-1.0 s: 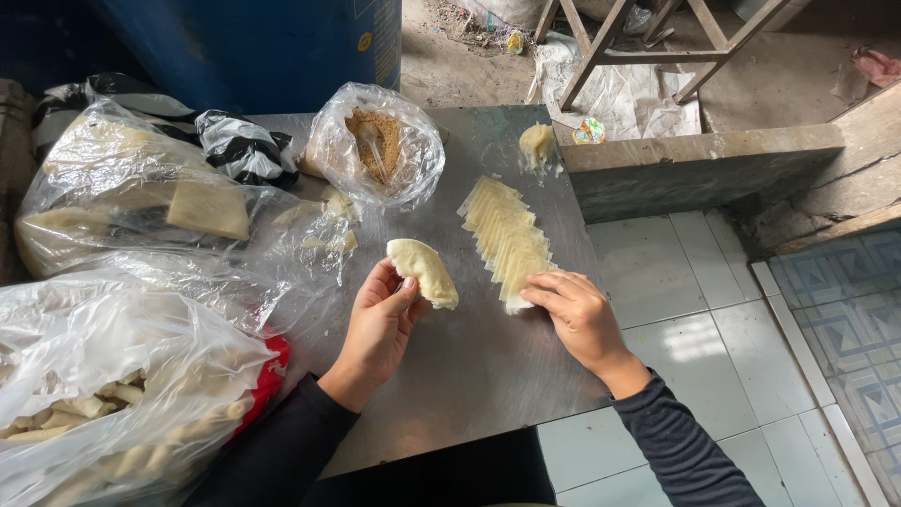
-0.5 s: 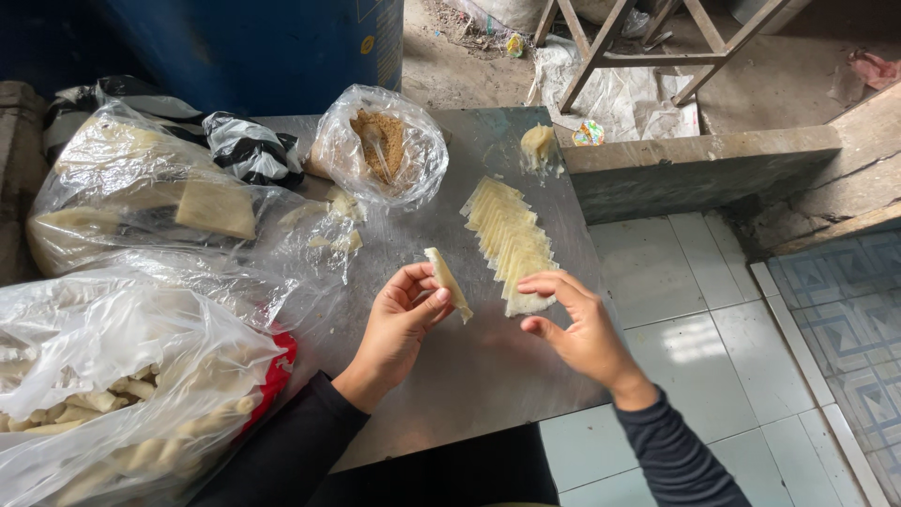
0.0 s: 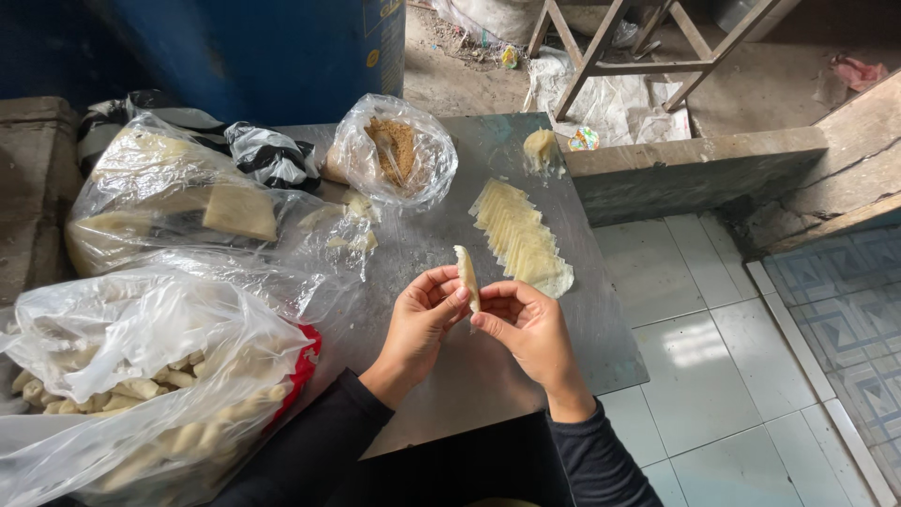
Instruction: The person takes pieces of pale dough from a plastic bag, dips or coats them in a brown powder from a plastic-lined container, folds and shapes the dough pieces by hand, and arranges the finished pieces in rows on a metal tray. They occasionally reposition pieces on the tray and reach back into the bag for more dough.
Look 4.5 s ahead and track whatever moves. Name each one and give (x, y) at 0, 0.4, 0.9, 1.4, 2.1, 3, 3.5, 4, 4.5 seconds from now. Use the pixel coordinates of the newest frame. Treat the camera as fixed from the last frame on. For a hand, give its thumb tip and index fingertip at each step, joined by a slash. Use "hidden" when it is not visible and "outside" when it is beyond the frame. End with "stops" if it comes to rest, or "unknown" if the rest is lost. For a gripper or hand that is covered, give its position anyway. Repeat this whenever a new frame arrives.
small stack of pale dough wrappers: (467, 279) (461, 285) (474, 295) (468, 299) (471, 307) (454, 281) (480, 287) (482, 295) (490, 288)
thin pale dough wrapper: hidden hidden hidden hidden (508, 320) (539, 290) (554, 284) stops
left hand: (461, 289)/(460, 271) (452, 279)/(460, 264) (468, 301)/(470, 271) (486, 315)/(474, 282) (457, 298)/(462, 292) (439, 278)/(442, 271) (472, 301)/(479, 292) (477, 304)/(481, 292) (487, 312)/(482, 308)
right hand: (480, 319)/(481, 297) (480, 311)/(476, 300) (493, 297)/(484, 294) (504, 297)/(493, 294) (503, 318)/(505, 321) (554, 299)/(539, 284) (480, 316)/(490, 296) (498, 304)/(490, 297) (499, 300)/(497, 290)

